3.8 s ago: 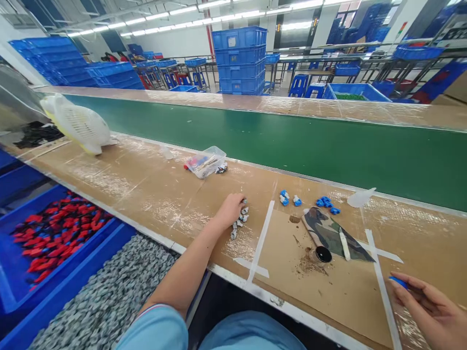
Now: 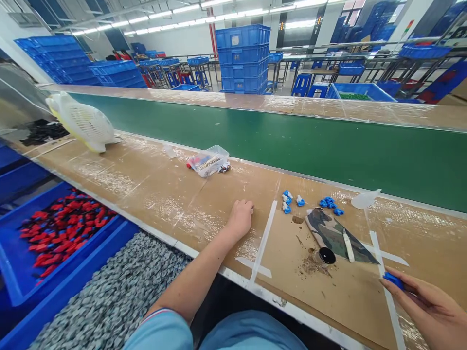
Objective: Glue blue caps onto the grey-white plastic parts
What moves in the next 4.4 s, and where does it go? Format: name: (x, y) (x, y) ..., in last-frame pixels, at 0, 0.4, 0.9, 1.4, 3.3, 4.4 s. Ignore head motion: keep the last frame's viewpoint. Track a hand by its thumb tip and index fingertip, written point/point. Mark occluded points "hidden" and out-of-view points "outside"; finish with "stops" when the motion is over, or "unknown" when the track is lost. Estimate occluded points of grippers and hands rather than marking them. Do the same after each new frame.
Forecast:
blue plastic cap: hidden (358, 264) (336, 257) (339, 258) (312, 241) (321, 287)
grey-white plastic part: hidden (278, 236) (302, 261) (310, 265) (307, 241) (315, 285)
left hand: (249, 211)/(255, 210) (284, 237)/(282, 233) (314, 269)/(307, 259) (319, 272)/(312, 264) (311, 243)/(306, 238) (315, 285)/(316, 287)

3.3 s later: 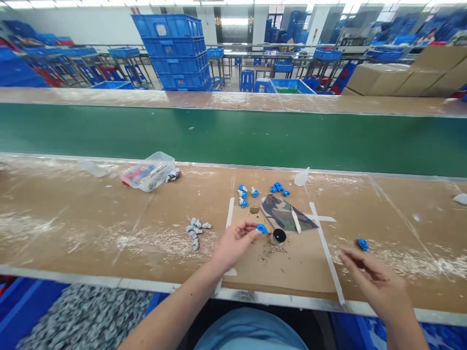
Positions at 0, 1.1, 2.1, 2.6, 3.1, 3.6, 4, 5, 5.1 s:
blue plastic cap: (262, 228) (275, 267) (276, 261) (236, 201) stops
grey-white plastic part: (258, 230) (270, 267) (270, 263) (230, 200) stops
blue plastic cap: (362, 244) (362, 244) (362, 244) (359, 246) (343, 246) (321, 246) (301, 246) (295, 248) (292, 241)
grey-white plastic part: hidden hidden hidden hidden hidden hidden (192, 223) (261, 253) (261, 253)
left hand: (261, 231)/(259, 226) (271, 266)/(273, 267) (269, 261)/(271, 258) (235, 202)/(236, 200) (183, 225)/(187, 218) (188, 228)/(197, 224) (188, 228)/(195, 221) (266, 258)/(264, 250) (266, 257)/(265, 249)

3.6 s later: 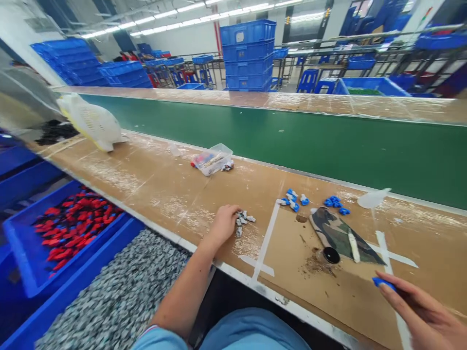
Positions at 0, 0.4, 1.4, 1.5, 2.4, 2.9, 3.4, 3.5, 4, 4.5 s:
blue plastic cap: (397, 291) (368, 278) (359, 277) (357, 268) (341, 256) (327, 273) (319, 281) (321, 284) (320, 276) (321, 279)
grey-white plastic part: hidden (238, 212) (306, 265) (306, 265) (310, 266) (314, 272) (313, 281) stops
left hand: (235, 215)/(242, 214) (235, 215)/(241, 210) (312, 273)/(309, 264) (312, 272)/(310, 264) (314, 273)/(313, 265) (319, 278)/(318, 270) (321, 288)/(320, 274) (323, 292)/(321, 276) (322, 282)/(318, 278) (317, 283)/(309, 296)

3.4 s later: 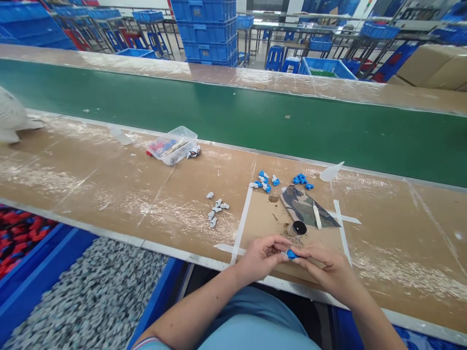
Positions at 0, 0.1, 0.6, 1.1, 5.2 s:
large blue plastic bin: (401, 336) (401, 336) (401, 336) (401, 336) outside
left hand: (293, 259)/(292, 246) (294, 262)/(293, 248) (293, 254)/(290, 250) (289, 255)/(283, 267) outside

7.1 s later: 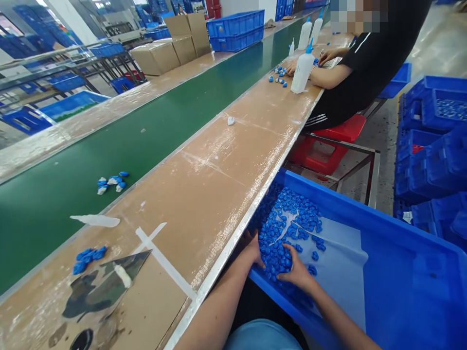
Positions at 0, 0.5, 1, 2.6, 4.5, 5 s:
translucent white liner sheet: (332, 267) (332, 267) (332, 267) (333, 272) (331, 245) (331, 245)
handful of blue caps: (273, 257) (269, 251) (280, 247) (183, 216) stops
left hand: (263, 272)/(255, 230) (267, 237)/(263, 232) (281, 246)/(283, 239) (226, 223)/(220, 214) (268, 226)/(261, 213) unknown
right hand: (278, 275)/(281, 245) (271, 240)/(268, 238) (287, 250)/(287, 243) (356, 250)/(355, 256) (280, 224)/(285, 223) unknown

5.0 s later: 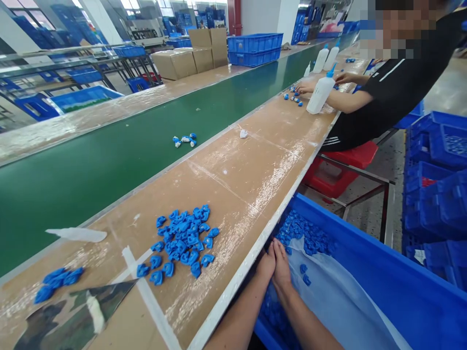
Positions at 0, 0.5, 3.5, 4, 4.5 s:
handful of blue caps: (290, 261) (302, 258) (185, 230) stops
handful of blue caps: hidden hidden (272, 256) (245, 255) (194, 252)

